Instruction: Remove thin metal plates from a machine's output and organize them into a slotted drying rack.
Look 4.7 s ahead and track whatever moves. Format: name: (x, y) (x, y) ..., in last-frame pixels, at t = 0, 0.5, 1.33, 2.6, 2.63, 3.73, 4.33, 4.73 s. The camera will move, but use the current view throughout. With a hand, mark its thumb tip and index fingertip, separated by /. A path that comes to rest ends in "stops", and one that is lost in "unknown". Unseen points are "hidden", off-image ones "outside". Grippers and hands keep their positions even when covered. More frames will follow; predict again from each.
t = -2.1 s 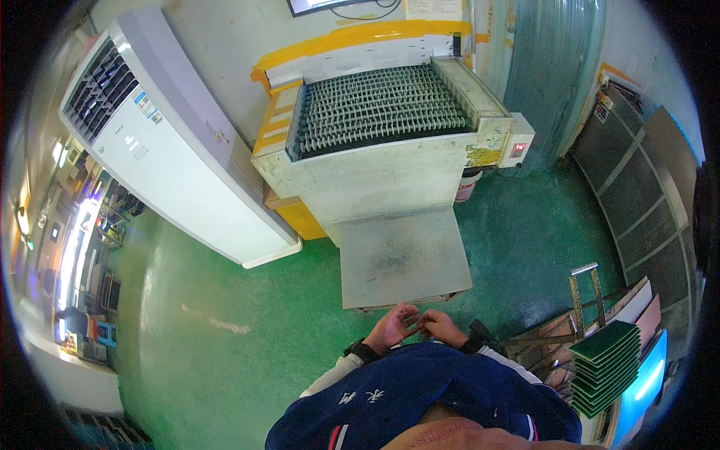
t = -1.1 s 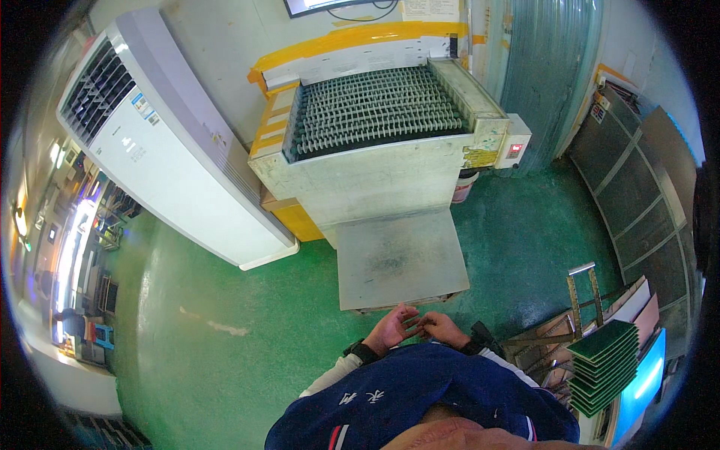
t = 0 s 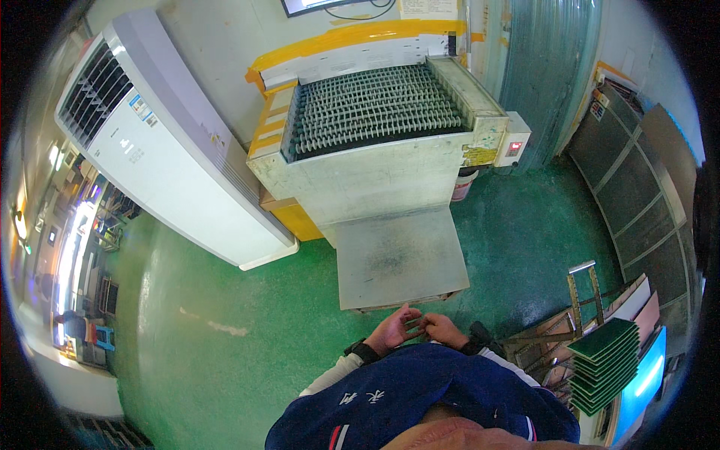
left hand: (404, 307)/(418, 314) (404, 307)/(418, 314) (403, 307)/(416, 314) (409, 309)/(421, 315) (410, 309)/(421, 315) (410, 308)/(420, 314) (412, 304)/(422, 309) (406, 296)/(416, 298)
right hand: (429, 329)/(423, 328) (428, 332)/(422, 329) (426, 330)/(421, 328) (428, 332)/(422, 331) (428, 332)/(422, 331) (431, 327)/(424, 325) (433, 317)/(426, 316) (427, 309)/(422, 310)

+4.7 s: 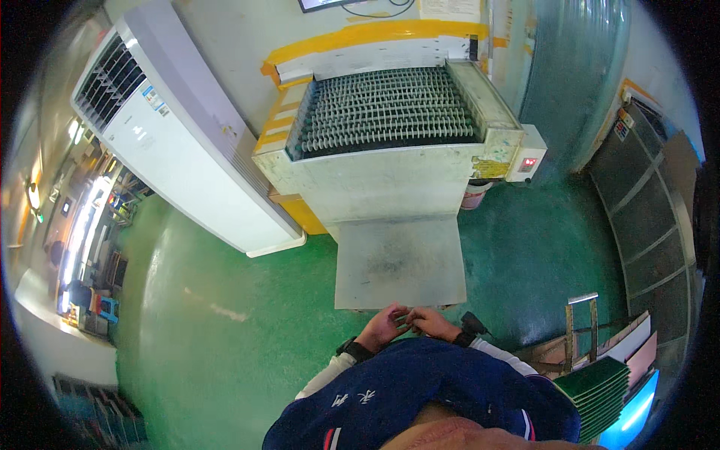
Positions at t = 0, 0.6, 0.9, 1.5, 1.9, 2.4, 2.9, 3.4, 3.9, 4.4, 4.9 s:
left hand: (394, 306)/(404, 309) (398, 307)/(409, 311) (398, 310)/(412, 314) (405, 314)/(419, 318) (411, 304)/(420, 306) (395, 295)/(405, 301) (388, 296)/(398, 301) (391, 299)/(401, 304) stops
right hand: (414, 322)/(409, 322) (421, 325)/(415, 323) (424, 326)/(417, 326) (429, 331)/(423, 332) (428, 322)/(421, 322) (415, 315)/(410, 314) (406, 318)/(402, 315) (411, 319)/(406, 318) stops

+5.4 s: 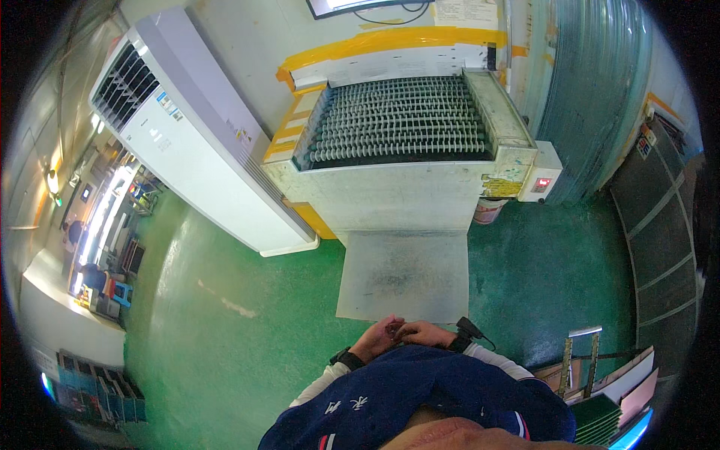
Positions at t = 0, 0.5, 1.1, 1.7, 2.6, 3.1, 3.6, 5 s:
left hand: (392, 318)/(402, 322) (406, 325)/(413, 327) (413, 327)/(417, 328) (410, 324)/(416, 325) (409, 324)/(416, 325) (408, 324)/(415, 326) (409, 325)/(415, 326) (411, 330)/(417, 325)

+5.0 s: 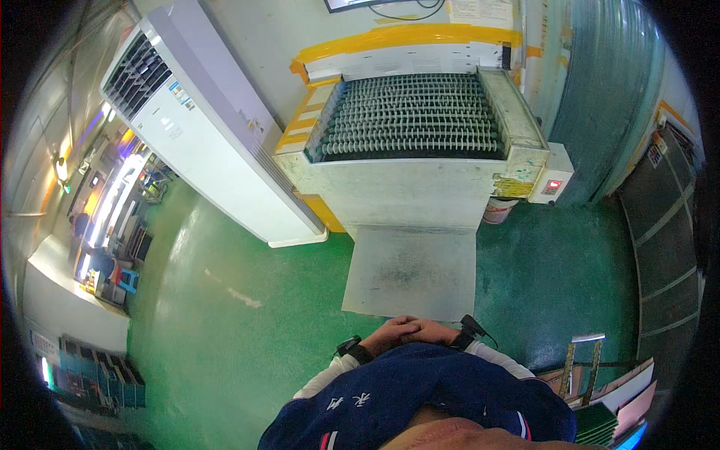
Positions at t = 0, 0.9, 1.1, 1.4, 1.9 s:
left hand: (416, 326)/(422, 322) (413, 321)/(412, 319) (408, 311)/(412, 316) (415, 314)/(419, 316) (418, 324)/(423, 328)
right hand: (406, 339)/(399, 335) (417, 330)/(412, 330) (418, 329)/(413, 327) (420, 329)/(416, 326) (426, 338)/(420, 338)

